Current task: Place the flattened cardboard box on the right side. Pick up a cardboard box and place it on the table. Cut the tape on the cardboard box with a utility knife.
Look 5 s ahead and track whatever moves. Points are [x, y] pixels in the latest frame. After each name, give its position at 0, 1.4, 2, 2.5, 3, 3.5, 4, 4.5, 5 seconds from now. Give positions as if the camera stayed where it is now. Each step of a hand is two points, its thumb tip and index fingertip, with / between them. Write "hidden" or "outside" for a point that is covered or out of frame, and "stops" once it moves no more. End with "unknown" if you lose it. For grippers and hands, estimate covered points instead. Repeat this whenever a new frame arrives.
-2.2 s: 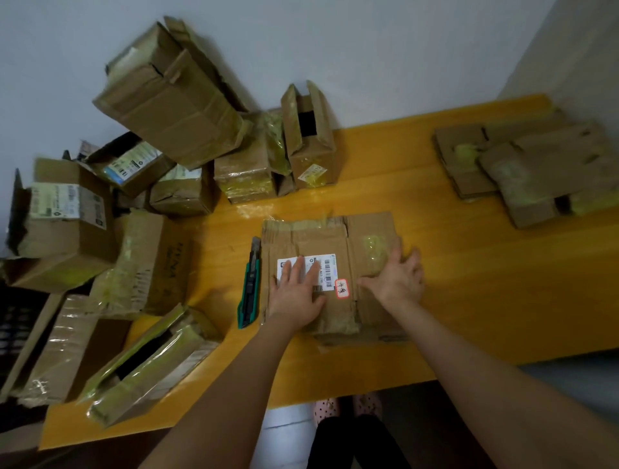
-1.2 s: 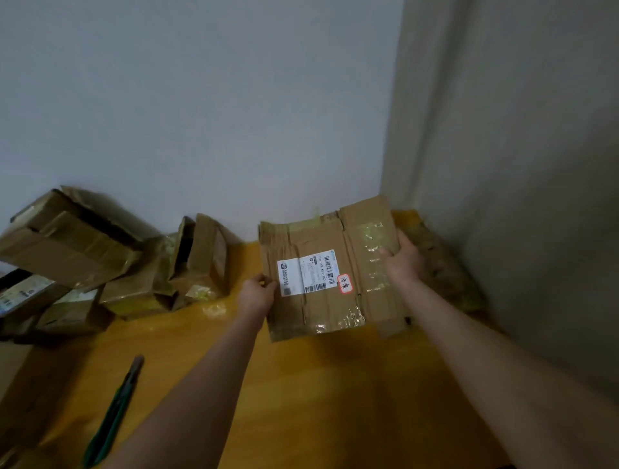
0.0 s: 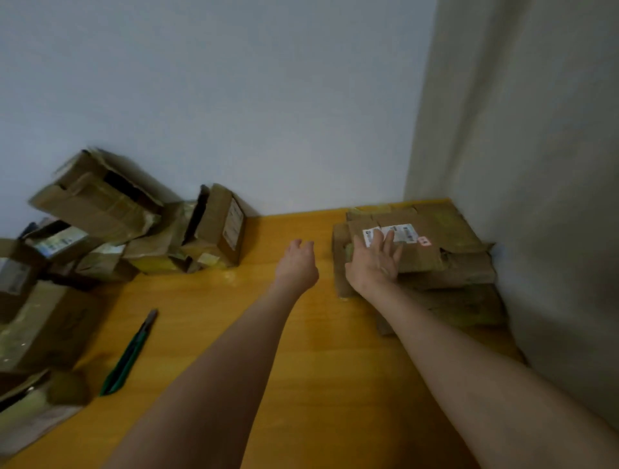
flattened cardboard box with white label and red sticker: [399, 242] [251, 261] stops
green utility knife: [130, 354] [127, 355] [144, 353] [178, 334] [181, 309] [162, 316] [174, 332] [166, 327] [151, 330]
narrow taped cardboard box with white label: [34, 408] [64, 411] [112, 351] [138, 334] [160, 315] [158, 308] [160, 308] stops
left hand: [310, 263]/[307, 238] [40, 420]/[63, 360] [89, 333]/[72, 289] [97, 328]/[94, 296] [96, 304]/[112, 293] [120, 338]/[120, 287] [122, 334]/[139, 289] stops
right hand: [352, 260]/[356, 234] [92, 362]/[115, 341] [119, 352]/[147, 344] [149, 335]/[160, 343] [151, 305]/[162, 309] [131, 310]/[139, 317] [142, 327]/[166, 303] [141, 330]/[151, 312] [136, 340]/[132, 340]

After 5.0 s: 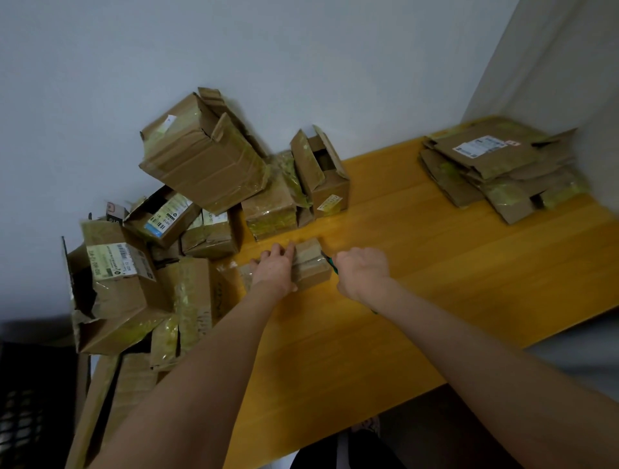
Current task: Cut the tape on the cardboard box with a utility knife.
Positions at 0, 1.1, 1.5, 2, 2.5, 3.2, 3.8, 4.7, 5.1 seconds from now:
green utility knife: [337, 269] [315, 279] [323, 281] [335, 274] [343, 278] [336, 316] [343, 288] [339, 270] [339, 270]
narrow taped cardboard box with white label: [287, 269] [283, 291] [287, 294] [276, 274] [269, 272] [267, 270] [281, 267] [286, 282] [290, 286]
left hand: [295, 287]/[291, 240] [271, 267]/[223, 269] [314, 296]/[259, 254] [289, 295]/[279, 241] [271, 286]/[275, 238] [269, 284]/[273, 239] [296, 283]/[269, 246] [282, 277]/[271, 251] [294, 270]/[283, 262]
right hand: [354, 270]/[348, 272] [308, 267]/[313, 278] [319, 271]/[316, 282] [325, 265]/[324, 276] [329, 273]/[325, 255] [328, 282]/[323, 283] [339, 283]/[349, 287] [285, 283]/[293, 285] [306, 281]/[310, 282]

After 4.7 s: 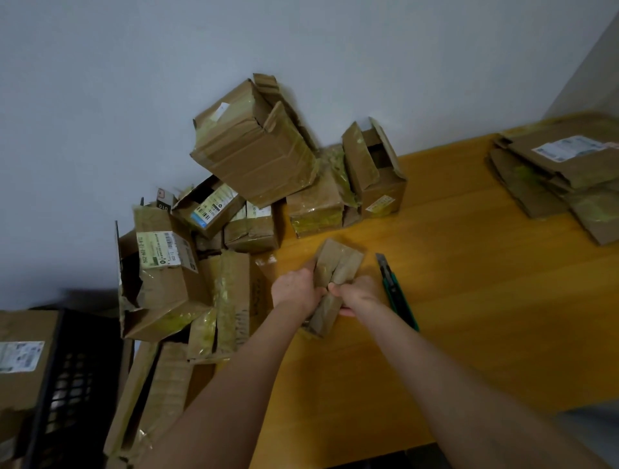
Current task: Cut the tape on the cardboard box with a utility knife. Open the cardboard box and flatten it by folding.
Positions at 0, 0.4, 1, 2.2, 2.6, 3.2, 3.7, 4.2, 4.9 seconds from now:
green utility knife: [397, 293] [397, 293] [401, 298] [388, 319] [398, 332] [409, 311] [409, 290] [443, 342] [443, 342]
narrow taped cardboard box with white label: [327, 286] [332, 291] [329, 276] [333, 280] [322, 262] [316, 260] [334, 286] [338, 280] [352, 267]
left hand: [324, 281]/[314, 252] [338, 276]/[326, 264] [326, 277]/[307, 264] [333, 278]/[305, 258] [323, 259]/[296, 246] [312, 253]/[286, 244] [322, 285]/[311, 275] [336, 277]/[312, 251] [355, 269]/[322, 237]
right hand: [327, 287]/[334, 290] [349, 288]/[352, 288] [395, 307]/[409, 298] [368, 309]/[362, 269] [376, 325]/[362, 287] [387, 301]/[377, 268] [406, 294]/[408, 284] [341, 277]/[347, 267] [358, 264]/[383, 250]

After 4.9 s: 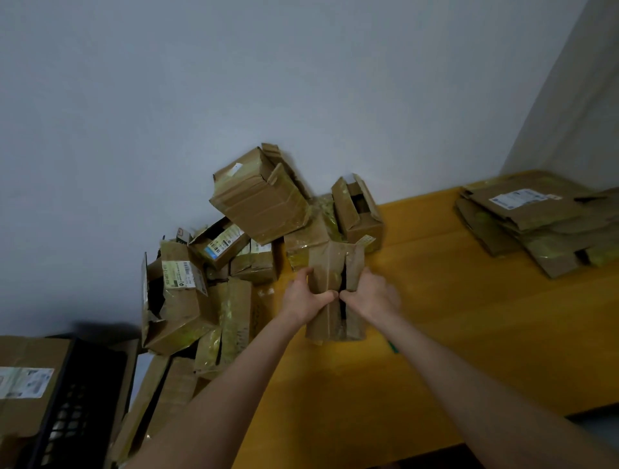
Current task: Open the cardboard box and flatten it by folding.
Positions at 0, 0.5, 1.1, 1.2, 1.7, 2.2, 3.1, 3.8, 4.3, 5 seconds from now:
narrow taped cardboard box with white label: [336, 291] [330, 297] [338, 295] [336, 303] [338, 285] [345, 287] [343, 289] [351, 289] [341, 284] [350, 272]
left hand: [337, 292]/[311, 266] [334, 300]/[306, 261] [318, 273]/[317, 280] [327, 275]/[326, 282] [314, 276]/[289, 255] [293, 269]/[302, 279] [312, 275]/[302, 249] [306, 281]/[312, 284] [312, 273]/[298, 279] [291, 259]/[297, 263]
right hand: [340, 288]/[362, 278] [348, 291]/[345, 299] [367, 295]/[381, 287] [365, 295]/[397, 262] [386, 274]/[380, 289] [396, 278]/[394, 278] [368, 291]/[373, 265] [377, 297]/[379, 283] [385, 280]/[373, 276] [406, 273]/[391, 273]

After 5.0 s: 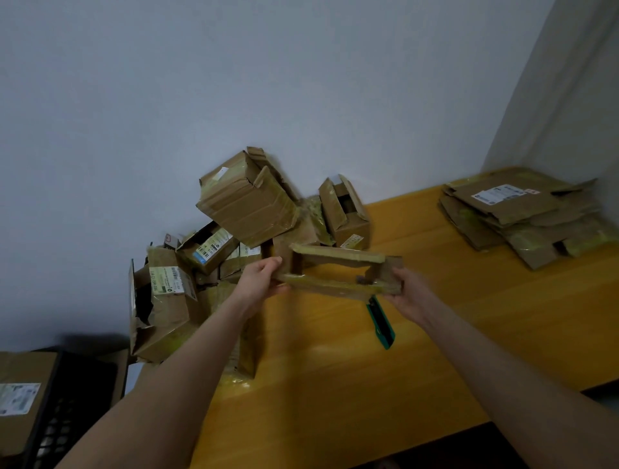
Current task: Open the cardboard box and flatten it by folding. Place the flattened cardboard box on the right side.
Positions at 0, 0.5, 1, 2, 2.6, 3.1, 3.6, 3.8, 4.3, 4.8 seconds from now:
narrow taped cardboard box with white label: [338, 271] [339, 278] [326, 278] [322, 319] [329, 333] [333, 339] [333, 338] [330, 337] [327, 325] [411, 264]
left hand: [279, 260]/[286, 264] [273, 245]/[291, 267] [292, 278]/[292, 276] [287, 307]/[281, 307] [322, 322]/[315, 296] [326, 335]/[317, 314] [326, 335]/[316, 316] [321, 336]/[311, 304] [288, 306]/[281, 304] [367, 244]/[358, 240]
right hand: [392, 270]/[378, 270] [370, 286]/[372, 276] [362, 266]/[364, 273] [355, 313]/[363, 299] [332, 318]/[332, 290] [329, 332]/[331, 311] [328, 331]/[331, 312] [333, 332]/[333, 300] [347, 343]/[355, 316] [439, 267]/[489, 246]

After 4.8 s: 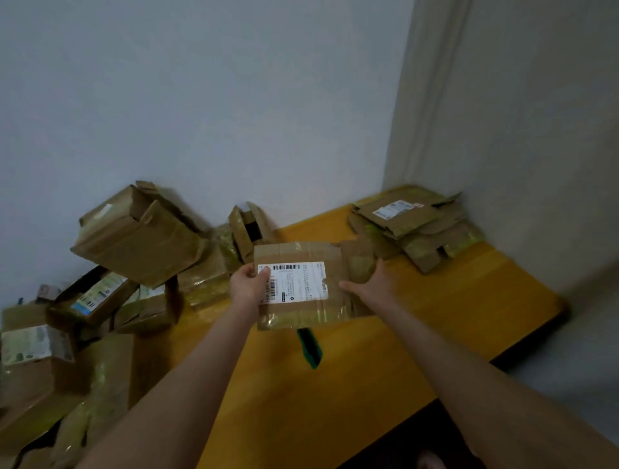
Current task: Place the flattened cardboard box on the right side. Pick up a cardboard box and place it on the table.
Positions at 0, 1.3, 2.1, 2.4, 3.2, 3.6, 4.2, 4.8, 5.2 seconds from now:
green utility knife: [309, 346] [309, 346] [309, 346] [309, 346] [309, 346] [309, 346] [309, 346] [294, 317] [286, 331]
narrow taped cardboard box with white label: [314, 283] [526, 219] [390, 272] stops
cardboard box with yellowish shipping label: [39, 372] [39, 372] [39, 372] [39, 372] [20, 347] [121, 262] [237, 328] [239, 353] [229, 362]
left hand: [267, 270]/[261, 267] [406, 268]/[391, 247] [187, 363]/[178, 330] [108, 317]/[81, 295] outside [28, 296]/[22, 264] [221, 343]/[212, 307] [250, 367]/[234, 320] [246, 379]/[235, 327]
right hand: [335, 284]/[379, 259] [435, 257]/[432, 234] [221, 366]/[220, 332] [144, 351]/[152, 322] outside/[19, 348] [124, 269]/[124, 274] [234, 340]/[244, 335] [293, 343]/[303, 319] [297, 346]/[306, 331]

